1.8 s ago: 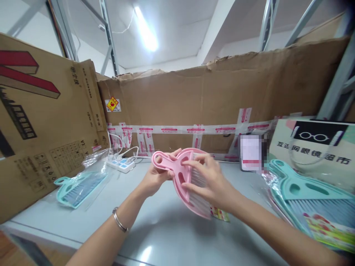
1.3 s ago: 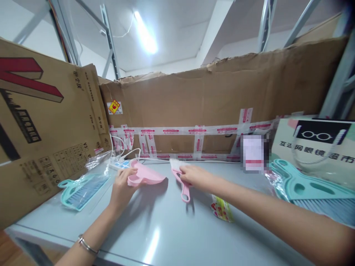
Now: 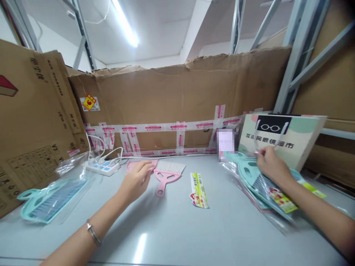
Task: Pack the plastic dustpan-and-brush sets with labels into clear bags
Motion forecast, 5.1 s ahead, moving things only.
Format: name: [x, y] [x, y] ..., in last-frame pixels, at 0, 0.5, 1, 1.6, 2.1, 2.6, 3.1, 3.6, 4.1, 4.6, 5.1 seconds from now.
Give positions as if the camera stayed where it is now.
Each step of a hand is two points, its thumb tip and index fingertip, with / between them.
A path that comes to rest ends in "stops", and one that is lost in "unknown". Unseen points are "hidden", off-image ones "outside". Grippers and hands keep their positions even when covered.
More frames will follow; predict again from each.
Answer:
teal dustpan: [261, 176] [204, 165] [179, 154] [179, 160] [167, 167] [125, 143] [143, 163] [139, 167] stops
teal brush with blue bristles: [261, 177] [204, 164] [180, 154] [179, 160] [169, 166] [171, 157] [161, 170] [167, 174] stops
clear plastic bag: [269, 181] [201, 163] [174, 151] [67, 166] [74, 175] stops
green and yellow paper label: [294, 195] [245, 213] [245, 213] [245, 213] [245, 213] [245, 213] [245, 213] [230, 193] [211, 192] stops
teal dustpan: hidden [261, 178] [261, 178] [261, 178] [261, 178] [261, 178] [261, 178] [261, 178] [261, 178] [184, 159] [176, 152]
teal brush with blue bristles: hidden [260, 176] [260, 176] [260, 176] [260, 176] [260, 176] [260, 176] [260, 176] [260, 176] [183, 158] [177, 152]
clear plastic bag: hidden [270, 184] [270, 184] [270, 184] [270, 184] [270, 184] [270, 184] [270, 184] [223, 174] [184, 165] [174, 157]
green and yellow paper label: hidden [268, 186] [268, 186] [268, 186] [268, 186] [268, 186] [268, 186] [268, 186] [268, 186] [188, 178] [199, 183]
left hand: [150, 172]/[155, 168] [200, 159]/[199, 159] [162, 149]/[165, 147] [92, 150]/[66, 150] [159, 168]/[160, 157] [127, 151]/[124, 147] [138, 176]/[142, 175] [136, 165]/[142, 162] [133, 162]/[139, 159] [182, 151]/[179, 150] [170, 150]/[168, 150]
right hand: [258, 152]/[259, 153] [210, 141]/[213, 139] [190, 155]/[196, 154] [192, 157]/[199, 155] [184, 158]/[189, 152] [175, 152]/[175, 152] [174, 173]/[166, 175] [214, 183]/[218, 182] unknown

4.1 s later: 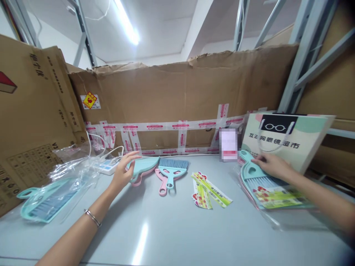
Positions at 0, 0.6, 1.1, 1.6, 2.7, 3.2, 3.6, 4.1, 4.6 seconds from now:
teal dustpan: [265, 182] [187, 159] [180, 152] [183, 161] [144, 162] stops
teal brush with blue bristles: [263, 180] [187, 158] [181, 152] [184, 160] [170, 164] [172, 166] stops
clear plastic bag: [228, 174] [188, 165] [178, 157] [106, 148] [96, 160] stops
green and yellow paper label: [277, 197] [194, 178] [208, 182] stops
large pink dustpan: hidden [269, 185] [269, 185] [269, 185] [269, 185] [269, 185] [269, 185] [196, 165] [174, 150]
large pink brush with white bristles: hidden [267, 183] [267, 183] [267, 183] [267, 183] [267, 183] [267, 183] [195, 162] [175, 150]
large clear plastic bag: hidden [277, 188] [277, 188] [277, 188] [277, 188] [277, 188] [250, 182] [204, 172] [177, 150]
green and yellow paper label: hidden [290, 199] [290, 199] [290, 199] [290, 199] [290, 199] [290, 199] [209, 188] [167, 217]
left hand: [135, 161]/[141, 158] [185, 151]/[182, 149] [173, 149]/[170, 149] [95, 145]/[94, 142] [138, 162]/[141, 161] [131, 162]/[141, 157] [139, 158]/[145, 156] [172, 153]/[174, 151] [163, 154]/[158, 151]

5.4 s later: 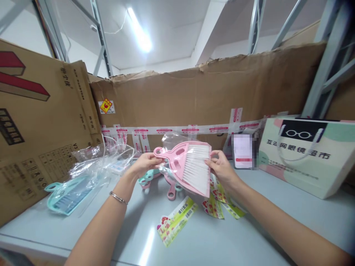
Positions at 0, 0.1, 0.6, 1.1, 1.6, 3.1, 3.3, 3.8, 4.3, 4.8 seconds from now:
large pink dustpan: [189, 167] [193, 164] [190, 167] [174, 158] [149, 151] [191, 191] [187, 191] [193, 194] stops
large pink brush with white bristles: [189, 166] [194, 163] [191, 166] [178, 165] [213, 156] hidden [227, 185] [191, 188] stops
large clear plastic bag: [177, 157] [153, 143] [124, 148] stops
left hand: [164, 159]/[164, 157] [147, 151]/[145, 151] [165, 162]/[165, 144] [166, 157]/[163, 146] [134, 138]/[134, 130] [181, 165]/[182, 165] [182, 166]/[183, 172] [186, 168]/[188, 169] [187, 173]/[189, 169] [190, 163]/[189, 166]
right hand: [204, 159]/[212, 156] [207, 158]/[216, 155] [202, 162]/[209, 158] [183, 160]/[181, 154] [220, 151]/[221, 151] unknown

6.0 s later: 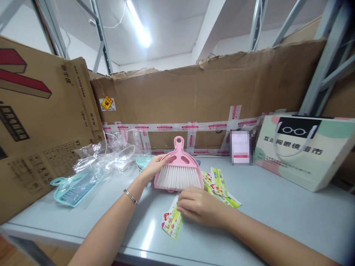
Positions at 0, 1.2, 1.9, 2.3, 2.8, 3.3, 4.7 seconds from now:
large pink dustpan: [179, 171] [181, 172] [184, 173] [186, 162] [193, 166] [190, 173] [189, 179]
large pink brush with white bristles: [179, 168] [181, 169] [184, 169] [185, 159] [191, 162] [188, 169] [188, 174]
large clear plastic bag: [124, 145] [124, 145] [124, 145] [124, 145] [125, 144] [137, 138] [182, 162]
green and yellow paper label: [175, 216] [204, 185] [185, 179] [191, 166] [196, 167] [193, 174] [191, 186]
left hand: [172, 157]/[176, 156] [177, 158]/[180, 159] [183, 173]/[182, 161] [181, 162]/[177, 150] [142, 144]/[133, 143] [140, 142]/[141, 141] [183, 171]/[183, 174]
right hand: [183, 209]/[181, 211] [193, 175]/[193, 184] [189, 172]/[195, 170] [198, 161]/[198, 156] [197, 164]/[200, 158] [194, 167]/[195, 163] [191, 179]/[190, 169]

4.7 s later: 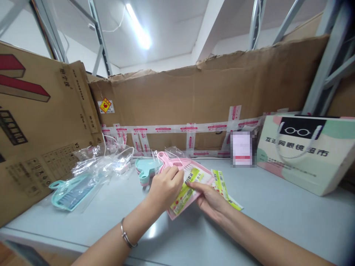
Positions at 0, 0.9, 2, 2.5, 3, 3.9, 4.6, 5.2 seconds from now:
large pink dustpan: [186, 183] [190, 172] [180, 173] [187, 165] [182, 164] [185, 172] [186, 177] [188, 170]
large pink brush with white bristles: [185, 177] [188, 168] [179, 169] [185, 161] [181, 160] [184, 169] [185, 174] [188, 167]
large clear plastic bag: [177, 166] [183, 163] [182, 178] [189, 175] [183, 166] [185, 176] [186, 180] [190, 175]
green and yellow paper label: [187, 190] [193, 176] [183, 177] [189, 167] [185, 167] [186, 184] [187, 190] [192, 187]
right hand: [188, 183]/[187, 172] [196, 172]/[198, 165] [197, 181]/[193, 175] [204, 171]/[205, 172] [211, 191]/[203, 158] [198, 185]/[196, 171] [198, 190]/[198, 172] [208, 179]/[204, 168]

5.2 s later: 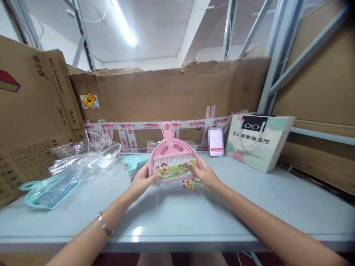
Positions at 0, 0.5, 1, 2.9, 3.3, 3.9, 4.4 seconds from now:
teal dustpan: [135, 160] [135, 160] [143, 161] [172, 185] [171, 183] [170, 179] [174, 178]
teal brush with blue bristles: hidden [168, 166] [168, 166] hidden [178, 155] [167, 172] [171, 172]
large pink dustpan: [172, 157] [255, 184] [253, 182] [260, 193] stops
large pink brush with white bristles: [172, 155] [252, 179] [251, 179] [257, 189] stops
large clear plastic bag: [174, 160] [259, 188] [257, 185] [267, 198] stops
green and yellow paper label: [175, 171] [262, 193] [260, 191] [269, 203] stops
left hand: [163, 173]/[161, 163] [128, 167]/[131, 160] [140, 160]/[139, 163] [160, 178]/[164, 169] [158, 177]/[163, 165] [156, 159]/[162, 160] [169, 161]/[172, 153]
right hand: [188, 163]/[186, 156] [274, 180]/[276, 191] [270, 184]/[276, 184] unknown

